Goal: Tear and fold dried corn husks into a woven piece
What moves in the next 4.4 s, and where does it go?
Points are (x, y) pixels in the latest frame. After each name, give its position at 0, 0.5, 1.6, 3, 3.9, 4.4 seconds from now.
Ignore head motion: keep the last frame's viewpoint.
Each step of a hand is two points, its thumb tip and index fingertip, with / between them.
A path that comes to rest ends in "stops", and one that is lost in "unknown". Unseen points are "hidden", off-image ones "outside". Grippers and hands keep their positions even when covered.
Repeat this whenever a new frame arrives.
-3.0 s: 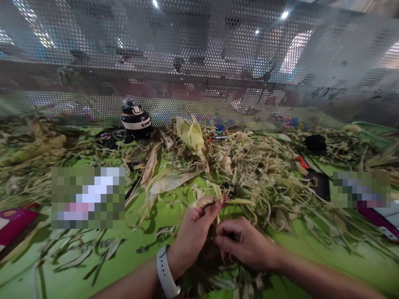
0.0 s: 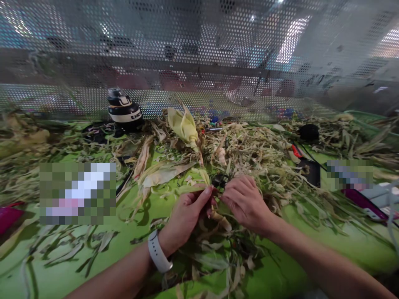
partly woven corn husk strips: (212, 199) (217, 197) (219, 202) (222, 216) (212, 197) (213, 198)
left hand: (213, 188)/(214, 201) (218, 194)/(220, 206) (222, 200)/(220, 200) (236, 222)/(224, 230) (216, 194)/(212, 201) (215, 197)/(216, 198)
right hand: (223, 197)/(224, 202) (231, 190)/(224, 193) (230, 190)/(230, 195) (228, 196)/(227, 203) (228, 200)/(223, 201) (221, 212)/(219, 214)

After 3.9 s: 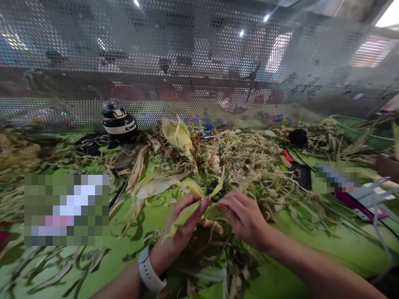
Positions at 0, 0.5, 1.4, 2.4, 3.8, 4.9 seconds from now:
partly woven corn husk strips: (206, 206) (207, 206) (210, 208) (213, 218) (212, 202) (215, 211)
left hand: (209, 203)/(206, 210) (209, 206)/(211, 206) (211, 215)/(212, 206) (219, 218)/(219, 219) (209, 205)/(203, 195) (213, 207)/(212, 200)
right hand: (222, 207)/(217, 209) (215, 221)/(214, 222) (216, 205)/(221, 207) (218, 214)/(216, 214) (219, 202)/(218, 203) (222, 206)/(218, 208)

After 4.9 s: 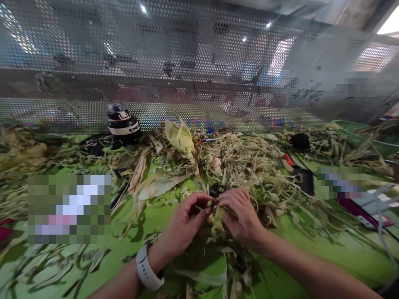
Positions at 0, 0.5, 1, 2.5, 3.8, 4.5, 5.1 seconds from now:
partly woven corn husk strips: (216, 214) (216, 213) (217, 215) (215, 211) (216, 209) (221, 221) (218, 218)
left hand: (214, 210)/(213, 203) (216, 211)/(212, 203) (217, 212)/(212, 205) (214, 210)/(204, 203) (211, 215)/(212, 207) (211, 229)/(220, 224) (213, 222)/(217, 211)
right hand: (222, 209)/(219, 211) (220, 208)/(219, 213) (219, 200)/(225, 214) (216, 226)/(209, 219) (218, 210)/(217, 212) (218, 213)/(222, 211) (221, 204)/(221, 210)

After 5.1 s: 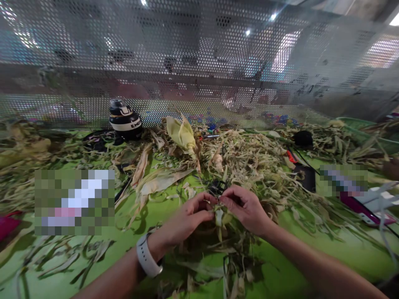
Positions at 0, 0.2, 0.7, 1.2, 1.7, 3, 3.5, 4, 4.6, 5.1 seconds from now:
partly woven corn husk strips: (219, 213) (220, 213) (223, 222) (228, 236) (214, 210) (206, 203) (215, 214) (218, 216) (213, 202) (210, 202)
right hand: (222, 199)/(223, 205) (223, 197)/(224, 203) (223, 197)/(225, 212) (224, 194)/(235, 208) (217, 210)/(226, 218) (224, 202)/(234, 214) (216, 210)/(214, 212) (220, 207)/(224, 215) (239, 194)/(239, 199) (206, 226)/(216, 234)

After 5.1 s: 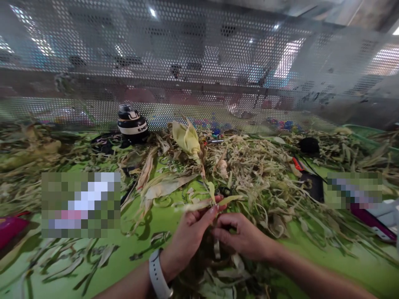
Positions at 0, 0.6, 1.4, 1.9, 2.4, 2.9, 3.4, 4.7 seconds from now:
partly woven corn husk strips: (216, 209) (218, 211) (229, 231) (223, 216) (211, 205) (211, 208) (219, 212) (218, 213)
left hand: (219, 209)/(222, 203) (222, 209)/(220, 217) (233, 232)/(225, 240) (224, 214)/(223, 215) (210, 198)/(213, 198) (217, 206)/(214, 200) (212, 214)/(216, 203) (215, 215)/(220, 208)
right hand: (211, 235)/(222, 244) (229, 210)/(239, 230) (234, 206)/(242, 229) (229, 213)/(237, 229) (236, 200)/(235, 197) (220, 243)/(210, 240) (229, 205)/(226, 207) (223, 210)/(223, 215)

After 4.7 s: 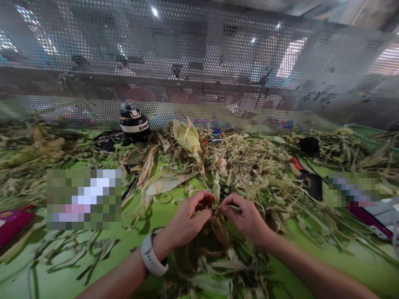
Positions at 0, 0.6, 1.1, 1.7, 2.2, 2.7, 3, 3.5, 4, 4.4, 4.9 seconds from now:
left hand: (213, 211)/(219, 205) (216, 201)/(213, 196) (218, 203)/(215, 199) (215, 201)/(212, 197) (218, 206)/(219, 206) (216, 203)/(213, 198) (217, 202)/(214, 203) (222, 209)/(219, 208) (220, 221)/(220, 206) (217, 213)/(216, 206) (220, 208)/(216, 206)
right hand: (221, 206)/(222, 211) (222, 203)/(224, 207) (225, 206)/(226, 208) (217, 222)/(209, 218) (227, 210)/(224, 211) (227, 202)/(226, 202) (231, 207)/(226, 200) (225, 228)/(223, 225) (223, 210)/(225, 225) (222, 211)/(225, 215) (226, 200)/(223, 202)

